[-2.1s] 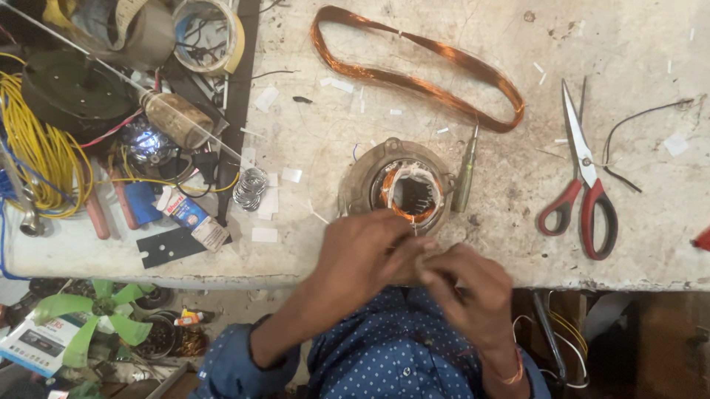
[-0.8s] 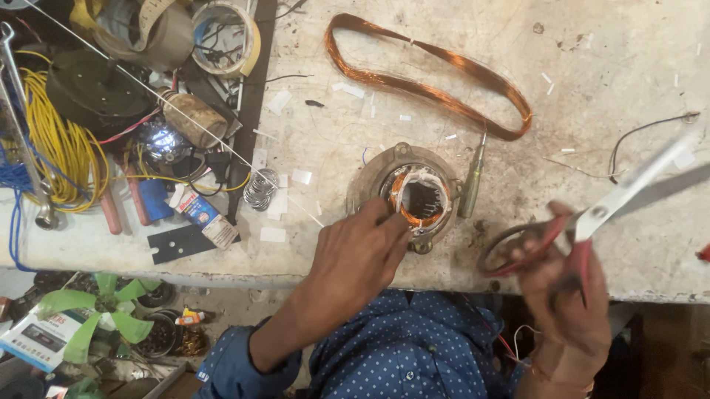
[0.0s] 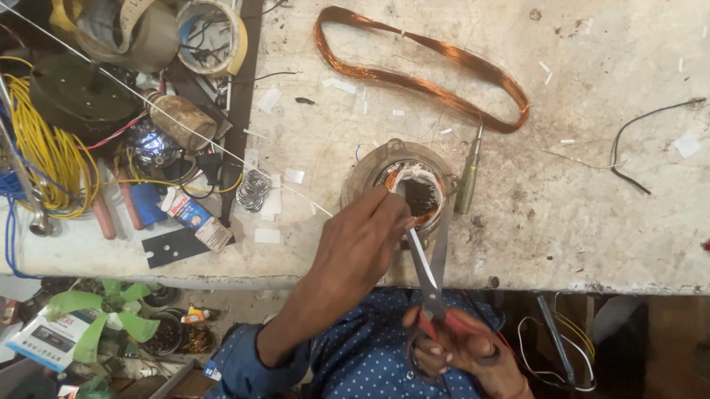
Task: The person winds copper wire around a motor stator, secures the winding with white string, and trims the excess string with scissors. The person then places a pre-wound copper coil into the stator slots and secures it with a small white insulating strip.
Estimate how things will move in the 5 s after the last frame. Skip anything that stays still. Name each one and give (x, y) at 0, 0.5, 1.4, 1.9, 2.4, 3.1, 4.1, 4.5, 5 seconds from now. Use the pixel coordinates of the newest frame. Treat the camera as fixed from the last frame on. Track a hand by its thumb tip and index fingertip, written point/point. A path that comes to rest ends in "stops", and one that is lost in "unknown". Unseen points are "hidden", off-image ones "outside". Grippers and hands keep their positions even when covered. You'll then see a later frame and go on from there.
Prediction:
red-handled scissors: (433, 301) (416, 274) (650, 190) (611, 163) stops
motor stator with copper windings: (413, 194) (411, 195) (411, 195) (412, 192) (412, 192) (449, 203) (477, 176) (457, 180) (437, 193)
left hand: (407, 221)/(397, 220) (391, 228)/(393, 224) (171, 140)/(154, 130) (411, 247)/(421, 212) (343, 224)/(346, 201) (403, 231)/(371, 166) (329, 237)/(312, 236) (226, 223)/(220, 224) (395, 251)/(384, 218)
right hand: (488, 342)/(408, 322) (477, 301)/(395, 296) (569, 209)/(637, 185) (550, 214)/(578, 191) (403, 230)/(405, 194) (507, 196)/(480, 173) (528, 178)/(511, 155) (503, 179)/(487, 161) (481, 171)/(462, 172)

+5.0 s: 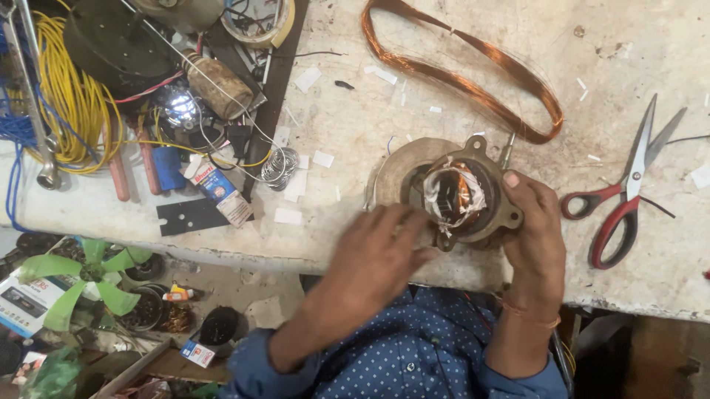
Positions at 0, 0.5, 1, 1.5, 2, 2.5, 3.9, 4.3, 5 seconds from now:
motor stator with copper windings: (464, 195) (458, 191) (455, 189) (455, 189) (456, 188) (441, 198) (449, 185) (449, 190) (453, 191)
left hand: (430, 246)/(422, 212) (449, 311)/(455, 301) (468, 366)/(477, 342) (468, 287)/(463, 270) (466, 205)/(457, 201) (424, 220)/(430, 214) (432, 208)/(432, 192) (462, 229)/(419, 174) (458, 225)/(437, 174)
right hand: (514, 179)/(491, 178) (512, 161)/(490, 161) (490, 243)/(485, 225) (604, 264)/(605, 257) (595, 209)/(581, 195) (494, 194)/(484, 178) (444, 241)/(470, 181) (446, 250)/(487, 178) (455, 252)/(482, 189)

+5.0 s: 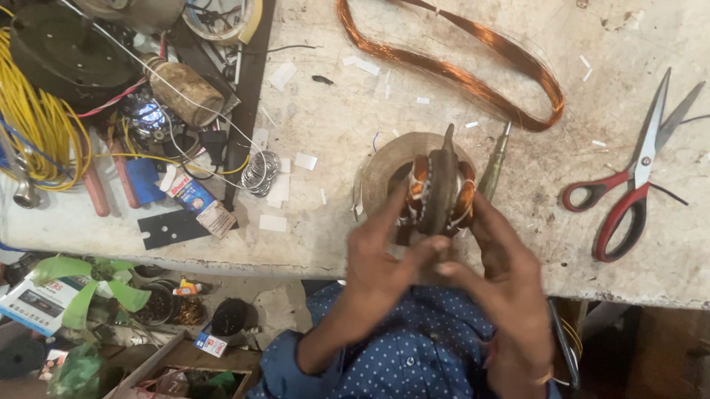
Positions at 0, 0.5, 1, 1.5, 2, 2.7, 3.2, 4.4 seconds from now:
motor stator with copper windings: (440, 193) (438, 202) (440, 194) (442, 192) (447, 193) (456, 192) (471, 186) (476, 195)
left hand: (444, 233)/(422, 177) (407, 232)/(416, 212) (415, 227)/(422, 177) (414, 220)/(417, 208) (438, 253)/(417, 186) (424, 227)/(426, 191) (441, 241)/(422, 183) (432, 180)/(436, 149)
right hand: (443, 260)/(472, 191) (458, 234)/(458, 208) (472, 219)/(470, 184) (461, 221)/(463, 197) (456, 236)/(475, 182) (450, 227)/(487, 189) (496, 213)/(506, 171) (507, 216)/(502, 173)

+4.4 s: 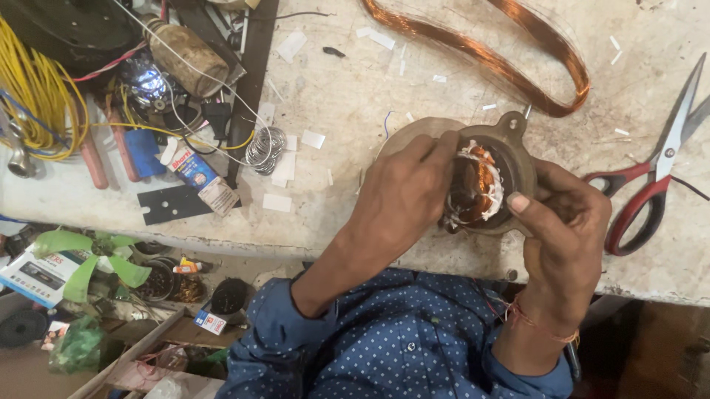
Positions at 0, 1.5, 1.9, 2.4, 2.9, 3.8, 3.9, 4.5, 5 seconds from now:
motor stator with copper windings: (488, 181) (489, 178) (480, 172) (482, 163) (477, 161) (474, 180) (476, 177) (468, 179) (463, 186)
left hand: (444, 164)/(450, 131) (446, 193)/(447, 166) (448, 182)/(438, 131) (438, 177)/(437, 129) (435, 180)/(434, 113) (441, 169)/(439, 135) (437, 168)/(441, 134) (430, 182)/(431, 138) (424, 179)/(430, 137)
right hand: (521, 204)/(517, 159) (523, 220)/(537, 165) (505, 215)/(524, 161) (502, 207)/(521, 156) (492, 207)/(516, 155) (534, 178)/(508, 153) (537, 174)/(507, 153) (458, 174)/(474, 137) (469, 180)/(467, 147)

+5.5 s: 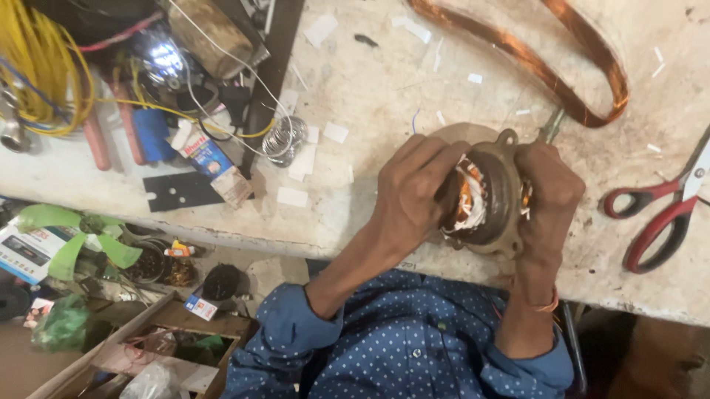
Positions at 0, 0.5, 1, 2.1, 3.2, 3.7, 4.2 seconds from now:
motor stator with copper windings: (488, 197) (485, 194) (513, 194) (515, 194) (521, 210) (519, 202) (527, 199)
left hand: (455, 176)/(465, 140) (445, 170)/(476, 128) (473, 172)/(478, 148) (471, 174)/(475, 146) (470, 178)/(486, 155) (466, 180)/(477, 147) outside
right hand: (510, 164)/(515, 167) (492, 177)/(507, 155) (518, 187)/(538, 133) (542, 230)/(574, 196) (551, 236)/(570, 201) (573, 233)/(572, 202) (669, 164)/(665, 153)

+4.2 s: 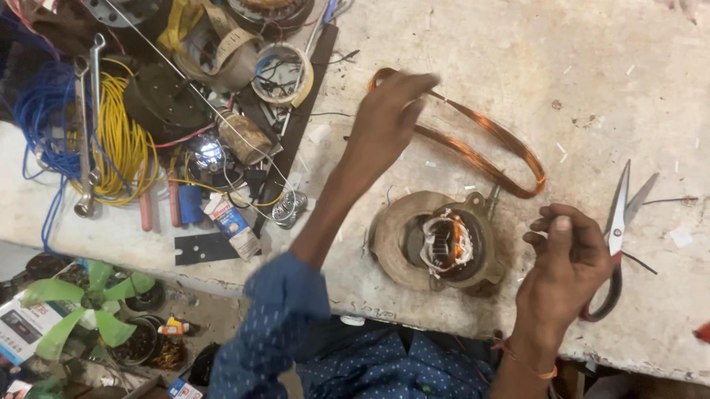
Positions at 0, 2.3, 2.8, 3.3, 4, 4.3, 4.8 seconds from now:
long copper wire coil: (457, 133) (372, 146) (385, 149) (377, 161) (461, 106) (447, 201) (506, 219)
right hand: (561, 217)/(558, 210) (427, 275)/(411, 272) (456, 278)/(428, 285) (500, 276)/(473, 279) (570, 237)/(537, 244) (607, 298)/(568, 311) (694, 295)/(664, 287)

